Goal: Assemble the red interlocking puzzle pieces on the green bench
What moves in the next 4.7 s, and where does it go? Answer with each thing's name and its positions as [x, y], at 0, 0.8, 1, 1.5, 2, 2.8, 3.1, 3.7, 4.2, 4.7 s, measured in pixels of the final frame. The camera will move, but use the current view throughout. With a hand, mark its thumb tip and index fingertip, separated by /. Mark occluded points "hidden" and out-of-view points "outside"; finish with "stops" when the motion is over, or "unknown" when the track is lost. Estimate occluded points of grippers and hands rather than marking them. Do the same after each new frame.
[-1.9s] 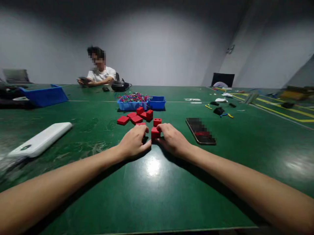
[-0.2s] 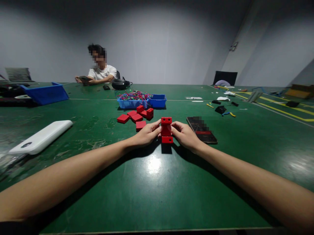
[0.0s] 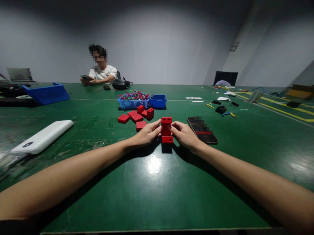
red U-shaped puzzle piece with square holes: [167, 130] [167, 130] [167, 130] [167, 130] [167, 130] [167, 130] [167, 130] [166, 132] [162, 126] [167, 123]
left hand: [166, 128]/[170, 125] [166, 128]/[170, 125] [167, 128]/[170, 125] [166, 128]/[169, 125] [165, 127]/[169, 123] [166, 128]/[169, 123] [165, 127]/[168, 123] [165, 130]/[165, 119] [162, 121]/[159, 127] [165, 127]/[161, 118]
right hand: [166, 126]/[168, 130] [166, 127]/[167, 129] [167, 127]/[167, 129] [167, 127]/[167, 129] [167, 127]/[167, 129] [167, 126]/[167, 128] [167, 127]/[167, 128] [166, 128]/[165, 128] [164, 134]/[164, 123] [176, 116]/[170, 120]

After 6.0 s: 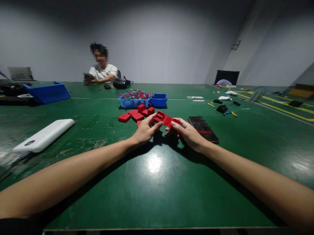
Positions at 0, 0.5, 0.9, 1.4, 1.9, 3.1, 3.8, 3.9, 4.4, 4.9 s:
red U-shaped puzzle piece with square holes: [167, 121] [172, 126] [172, 128] [172, 132] [167, 124] [169, 124] [167, 122] [169, 121] [170, 122] [167, 122]
left hand: [165, 122]/[162, 115] [167, 133]/[166, 111] [169, 138]/[172, 119] [168, 141]/[171, 126] [168, 128]/[160, 118] [162, 119]/[160, 129] [160, 123]/[160, 113] [160, 127]/[159, 114] [158, 130]/[155, 121] [166, 146]/[161, 108]
right hand: [171, 123]/[169, 121] [165, 141]/[163, 131] [166, 141]/[166, 132] [166, 140]/[166, 125] [165, 137]/[166, 124] [169, 130]/[167, 121] [168, 132]/[169, 124] [169, 132]/[171, 123] [167, 136]/[173, 127] [167, 135]/[169, 129]

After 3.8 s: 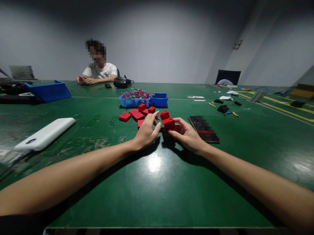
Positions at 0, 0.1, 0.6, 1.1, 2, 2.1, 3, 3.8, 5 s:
red U-shaped puzzle piece with square holes: [167, 122] [169, 121] [170, 122] [167, 122] [162, 126] stops
flat red square puzzle block: [140, 123] [140, 123] hidden hidden [170, 127] [174, 129] [171, 127] [176, 123] [177, 125]
left hand: [160, 123]/[160, 112] [160, 127]/[160, 113] [158, 130]/[155, 121] [165, 145]/[161, 108] [163, 139]/[161, 113] stops
right hand: [168, 132]/[169, 124] [169, 132]/[171, 123] [167, 136]/[173, 127] [167, 135]/[169, 129] [169, 135]/[166, 126] [171, 133]/[168, 125] [173, 121]/[175, 122] [174, 123]/[176, 119] [180, 115]/[175, 125]

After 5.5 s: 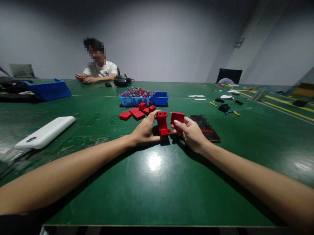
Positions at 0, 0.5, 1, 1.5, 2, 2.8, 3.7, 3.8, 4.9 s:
flat red square puzzle block: [178, 119] [179, 119] [175, 118] [176, 121] [171, 122] stops
left hand: [165, 138]/[163, 112] [166, 138]/[163, 111] [165, 138]/[163, 111] [165, 139]/[163, 112] [165, 138]/[163, 112] [165, 140]/[163, 112] [165, 139]/[165, 112] [165, 140]/[166, 112] [165, 139]/[172, 116]
right hand: [173, 121]/[175, 120] [174, 120]/[179, 120] [174, 120]/[176, 118] [172, 125]/[178, 117] [169, 131]/[173, 116] [171, 133]/[169, 121] [168, 133]/[168, 118] stops

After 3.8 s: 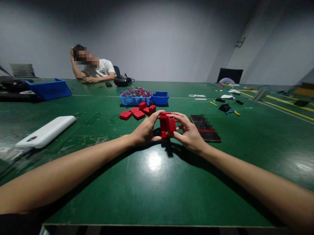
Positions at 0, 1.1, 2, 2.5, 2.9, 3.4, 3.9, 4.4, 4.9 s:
flat red square puzzle block: [139, 114] [139, 114] [139, 114] [139, 114] [139, 114] [151, 119] [162, 124] [172, 128] [174, 124]
left hand: [165, 139]/[166, 112] [165, 139]/[172, 116] [165, 139]/[173, 117] [165, 139]/[172, 118] [165, 135]/[163, 107] [156, 123]/[150, 108] [163, 149]/[167, 112] [164, 141]/[165, 113] [163, 140]/[162, 111]
right hand: [168, 133]/[167, 117] [169, 133]/[166, 116] [172, 132]/[168, 115] [167, 134]/[170, 110] [165, 142]/[169, 114] [164, 142]/[171, 116] [164, 142]/[168, 114] [167, 142]/[165, 121] [173, 127]/[173, 121]

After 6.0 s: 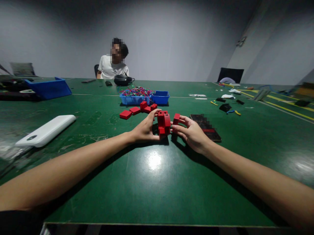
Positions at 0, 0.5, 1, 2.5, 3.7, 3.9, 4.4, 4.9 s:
flat red square puzzle block: [177, 119] [178, 123] [180, 123] [181, 121] [182, 120] [185, 121] [184, 122] [179, 121]
right hand: [172, 126]/[175, 118] [175, 132]/[177, 118] [173, 125]/[177, 115] [187, 112]/[175, 120] [175, 122]/[178, 122] [175, 123]/[180, 122] [174, 122]/[180, 122] [179, 116]/[176, 119]

